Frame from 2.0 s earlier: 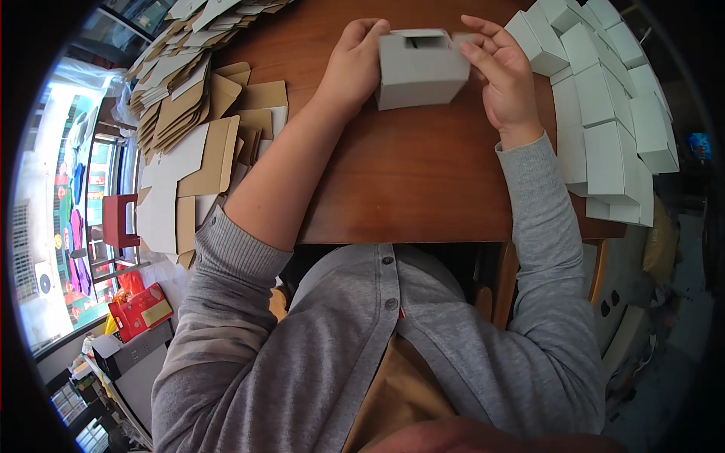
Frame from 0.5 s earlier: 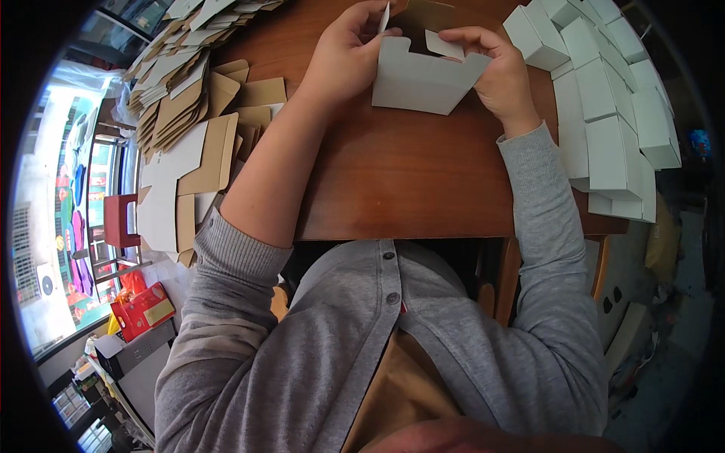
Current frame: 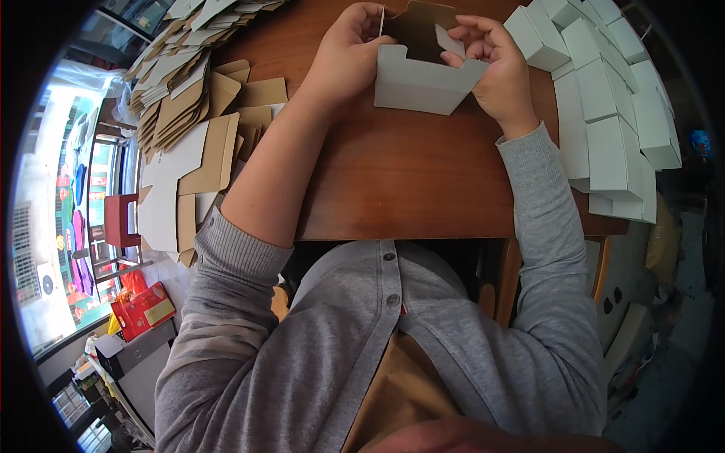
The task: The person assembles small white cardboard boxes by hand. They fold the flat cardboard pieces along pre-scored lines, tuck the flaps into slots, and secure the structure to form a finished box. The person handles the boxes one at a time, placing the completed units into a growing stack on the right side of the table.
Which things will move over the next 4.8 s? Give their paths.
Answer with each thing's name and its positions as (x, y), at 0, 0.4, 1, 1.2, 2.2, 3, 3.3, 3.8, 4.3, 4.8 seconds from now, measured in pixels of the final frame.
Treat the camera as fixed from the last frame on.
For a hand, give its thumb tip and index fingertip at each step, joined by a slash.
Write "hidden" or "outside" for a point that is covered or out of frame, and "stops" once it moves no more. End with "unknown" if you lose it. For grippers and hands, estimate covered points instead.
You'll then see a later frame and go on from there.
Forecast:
left hand: (394, 44)/(400, 16) (399, 37)/(403, 19) (423, 42)/(410, 11) (422, 39)/(408, 9) (414, 44)/(407, 15) (405, 41)/(407, 15) (401, 41)/(403, 15) (405, 40)/(401, 14) (402, 54)/(413, 19) (397, 53)/(410, 21)
right hand: (443, 55)/(453, 22) (467, 39)/(476, 7) (472, 38)/(472, 13) (478, 33)/(474, 9) (479, 38)/(466, 20) (488, 36)/(468, 17) (488, 38)/(468, 19) (479, 38)/(466, 19) (483, 40)/(471, 20) (476, 40)/(469, 20)

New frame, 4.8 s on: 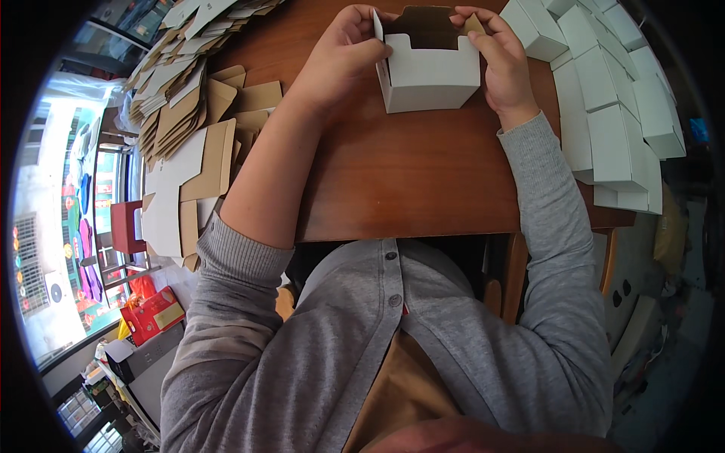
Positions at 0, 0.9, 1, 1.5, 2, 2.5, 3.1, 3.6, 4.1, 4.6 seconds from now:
white cardboard box: (429, 62) (428, 70) (428, 72) (430, 66) (432, 66) (428, 67) (429, 69) (425, 77) (423, 89) (422, 91)
left hand: (389, 50)/(400, 17) (402, 53)/(412, 19) (399, 55)/(411, 16) (405, 48)/(391, 9) (412, 53)/(413, 35) (403, 46)/(399, 24) (407, 46)/(412, 25) (411, 49)/(414, 31) (412, 41)/(411, 32) (407, 44)/(414, 39)
right hand: (469, 32)/(461, 12) (459, 43)/(465, 26) (459, 47)/(463, 31) (470, 32)/(451, 24) (475, 20)/(458, 10) (468, 28)/(447, 17) (445, 42)/(451, 35) (438, 43)/(459, 29) (440, 46)/(444, 31) (445, 45)/(446, 41)

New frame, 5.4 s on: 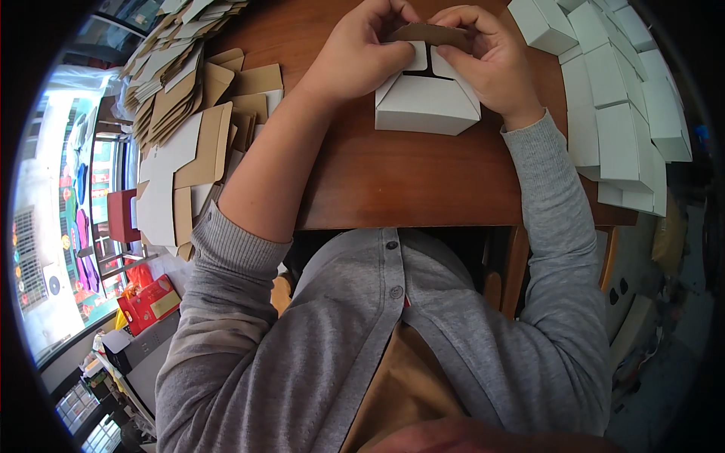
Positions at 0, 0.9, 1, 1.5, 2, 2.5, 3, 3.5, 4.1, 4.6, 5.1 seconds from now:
white cardboard box: (427, 83) (427, 78) (430, 78) (434, 77) (435, 77) (436, 77) (438, 76) (434, 39) (439, 33) (419, 13) (411, 35)
left hand: (411, 51)/(416, 23) (411, 57)/(418, 19) (426, 76)/(423, 20) (427, 105)/(427, 21) (428, 103)/(429, 20) (430, 101)/(433, 21) (429, 100)/(430, 20) (433, 48)/outside outside/(434, 30) (428, 34)/outside (427, 10)/outside
right hand: (441, 47)/(442, 26) (437, 65)/(440, 40) (437, 63)/(439, 37) (437, 57)/(432, 39) (437, 61)/(433, 44) (442, 61)/(450, 45) (448, 66)/(451, 50) (471, 55)/outside (476, 38)/outside (473, 8)/(425, 12) (458, 42)/outside

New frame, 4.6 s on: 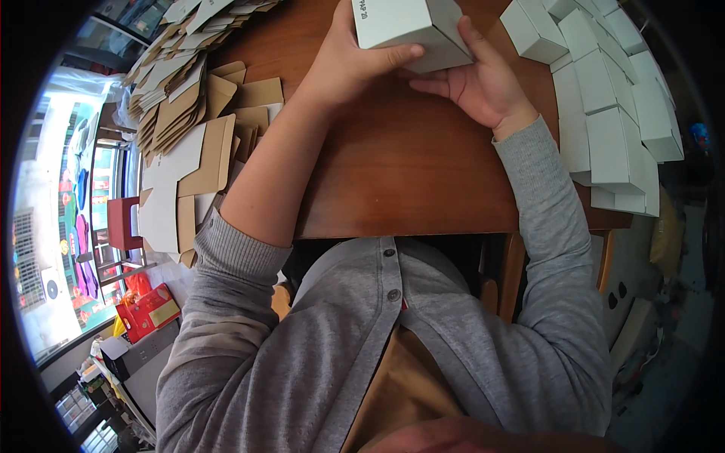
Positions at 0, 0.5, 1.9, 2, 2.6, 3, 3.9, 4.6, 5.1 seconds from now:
white cardboard box: (413, 28) (405, 51) (411, 58) (412, 57) (406, 54) (394, 38) (385, 33) (440, 54) (455, 65)
left hand: (421, 50)/outside (420, 27)/(409, 5) (431, 41)/(416, 7) (426, 42)/(407, 5) (420, 26)/(419, 9) outside/(391, 9) outside (443, 75)/outside (449, 85)/(417, 11)
right hand: (464, 22)/(419, 27) (450, 57)/outside (442, 69)/(451, 8) (445, 69)/(451, 5) (434, 59)/outside (493, 17)/outside (442, 59)/(444, 54) (463, 51)/(455, 25) (447, 62)/(430, 38)

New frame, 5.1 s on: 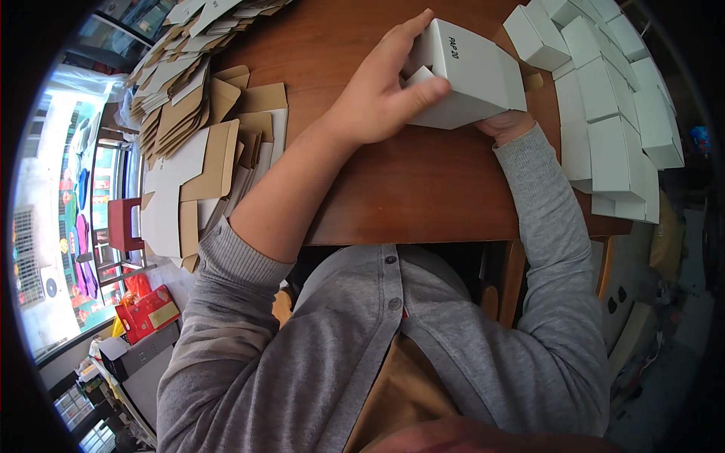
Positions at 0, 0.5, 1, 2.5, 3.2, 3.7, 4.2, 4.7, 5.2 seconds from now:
white cardboard box: (460, 74) (465, 73) (468, 80) (470, 86) (478, 89) (480, 97) (480, 102) stops
left hand: (454, 94)/(423, 19) (444, 84)/(438, 21) (445, 92)/(434, 31) (448, 123)/(442, 55) (455, 122)/(444, 50) (448, 115)/(456, 64) (447, 121)/(459, 65) (443, 119)/(444, 54) (445, 117)/(451, 48)
right hand: (452, 70)/(435, 45) (467, 57)/(453, 39) (467, 59)/(453, 44) (477, 54)/(450, 56) unknown

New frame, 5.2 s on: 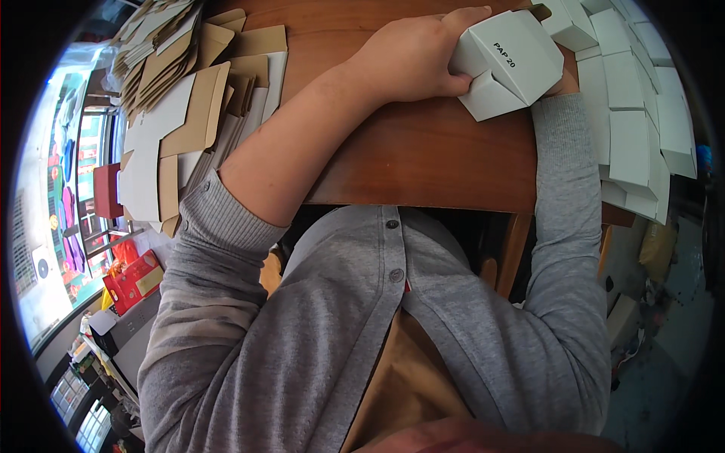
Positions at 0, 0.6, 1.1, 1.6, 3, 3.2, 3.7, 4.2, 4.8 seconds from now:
white cardboard box: (505, 63) (503, 58) (512, 61) (502, 58) (483, 46) (475, 46) (462, 49) (463, 50) (492, 50)
left hand: (469, 74)/(484, 4) (477, 100)/(485, 23) (493, 86)/(501, 15) (483, 88)/(494, 26) (503, 34)/outside (484, 16)/outside outside (470, 2)/outside (492, 85)/outside

